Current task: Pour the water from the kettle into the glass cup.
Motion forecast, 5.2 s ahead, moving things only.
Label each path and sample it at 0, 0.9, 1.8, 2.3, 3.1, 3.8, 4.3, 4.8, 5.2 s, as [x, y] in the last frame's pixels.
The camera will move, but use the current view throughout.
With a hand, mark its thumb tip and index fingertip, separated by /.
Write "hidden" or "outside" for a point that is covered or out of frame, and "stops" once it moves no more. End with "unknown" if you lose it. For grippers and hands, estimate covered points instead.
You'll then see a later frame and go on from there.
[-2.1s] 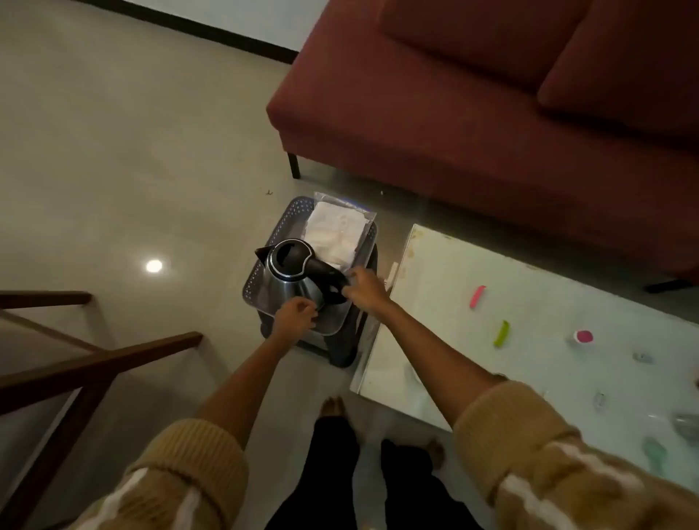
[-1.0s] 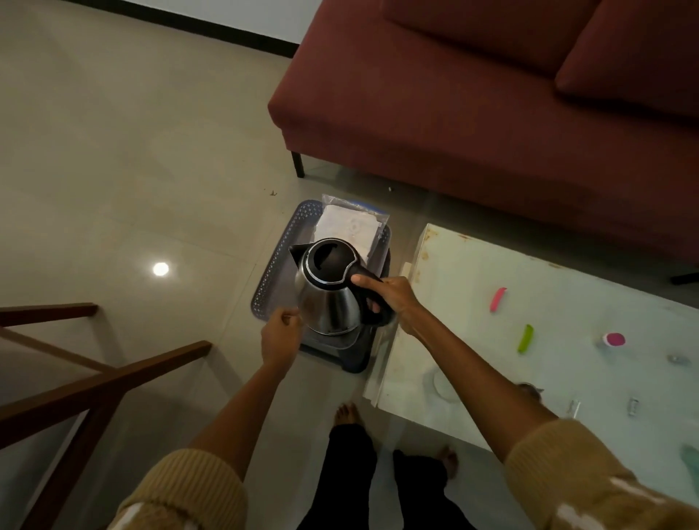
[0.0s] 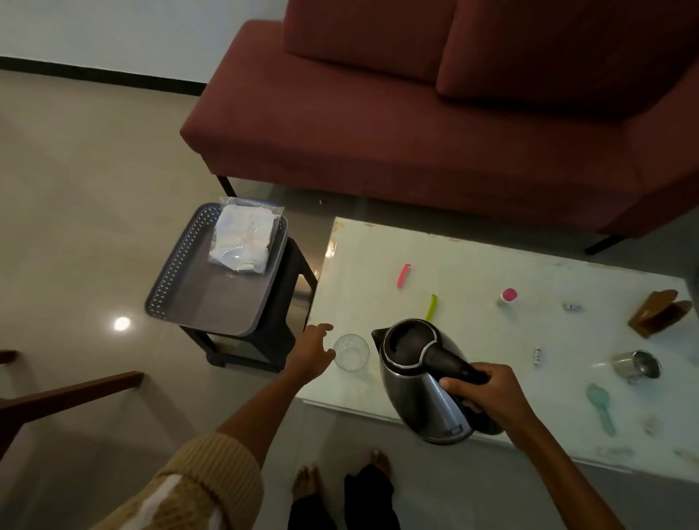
steel electric kettle with black handle: [426, 379] [403, 410] [397, 404] [396, 402] [399, 400] stops
left hand: [334, 351]/[331, 326] [353, 368]/[336, 333] stops
right hand: [440, 384]/[462, 395] [404, 394]/[422, 407] [392, 377]/[411, 386] [390, 375]/[409, 381] [391, 373]/[411, 374] [391, 372]/[411, 371] stops

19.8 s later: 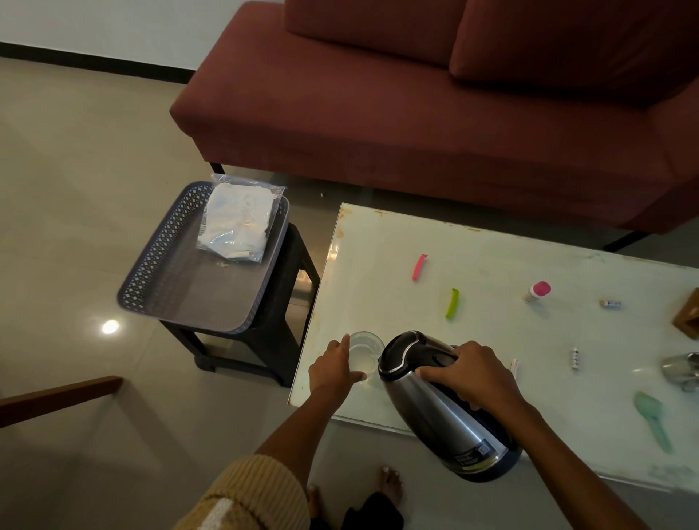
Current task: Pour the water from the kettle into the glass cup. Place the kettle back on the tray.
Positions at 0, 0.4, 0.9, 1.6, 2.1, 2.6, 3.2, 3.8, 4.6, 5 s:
steel electric kettle with black handle: [442, 405] [442, 406] [443, 405] [443, 406] [443, 405] [445, 406] [438, 412] [452, 362] [210, 267] [157, 244]
left hand: [368, 371]/[348, 332] [368, 371]/[348, 332] [367, 371]/[347, 332] [368, 371]/[347, 332] [368, 371]/[347, 333] [367, 371]/[347, 332] [369, 373]/[345, 327] [375, 299]/[389, 308] [104, 220]/[125, 219] [71, 211]/[71, 203]
right hand: [417, 369]/[442, 368] [415, 368]/[442, 367] [415, 368]/[440, 366] [416, 367]/[441, 367] [417, 367]/[443, 369] [417, 366]/[444, 368] [437, 402]/[450, 393] [503, 387]/[527, 378] [226, 259]/[237, 239] [169, 236]/[180, 221]

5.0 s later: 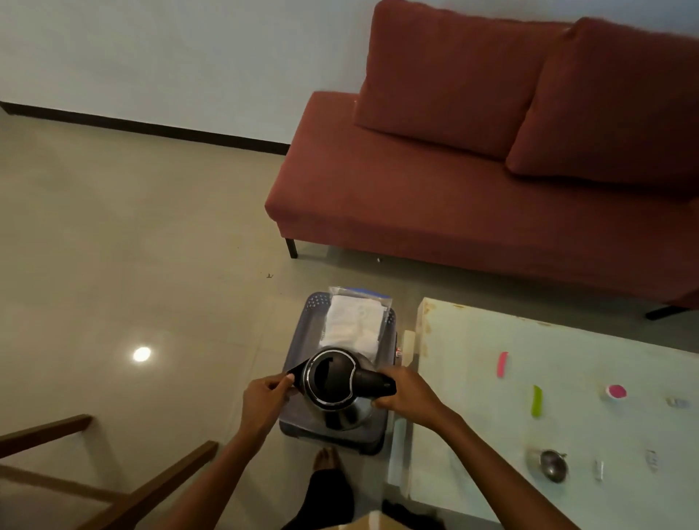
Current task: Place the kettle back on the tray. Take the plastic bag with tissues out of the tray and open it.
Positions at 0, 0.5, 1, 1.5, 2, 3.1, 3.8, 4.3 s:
clear zip bag of white tissues: [354, 322] [354, 322] [354, 322] [354, 326] [352, 317] [582, 470] [641, 509] outside
left hand: [291, 376]/[303, 379] [294, 377]/[302, 384] [314, 359]/[309, 350] [342, 349]/[344, 350] [323, 337]/[331, 333] [615, 470]/[636, 487] [668, 485]/[669, 452] outside
right hand: [373, 403]/[370, 383] [368, 393]/[362, 380] [378, 386]/[363, 377] [384, 302]/[387, 298] [374, 299]/[381, 293] [600, 485]/[615, 483] [692, 515]/[697, 488] outside

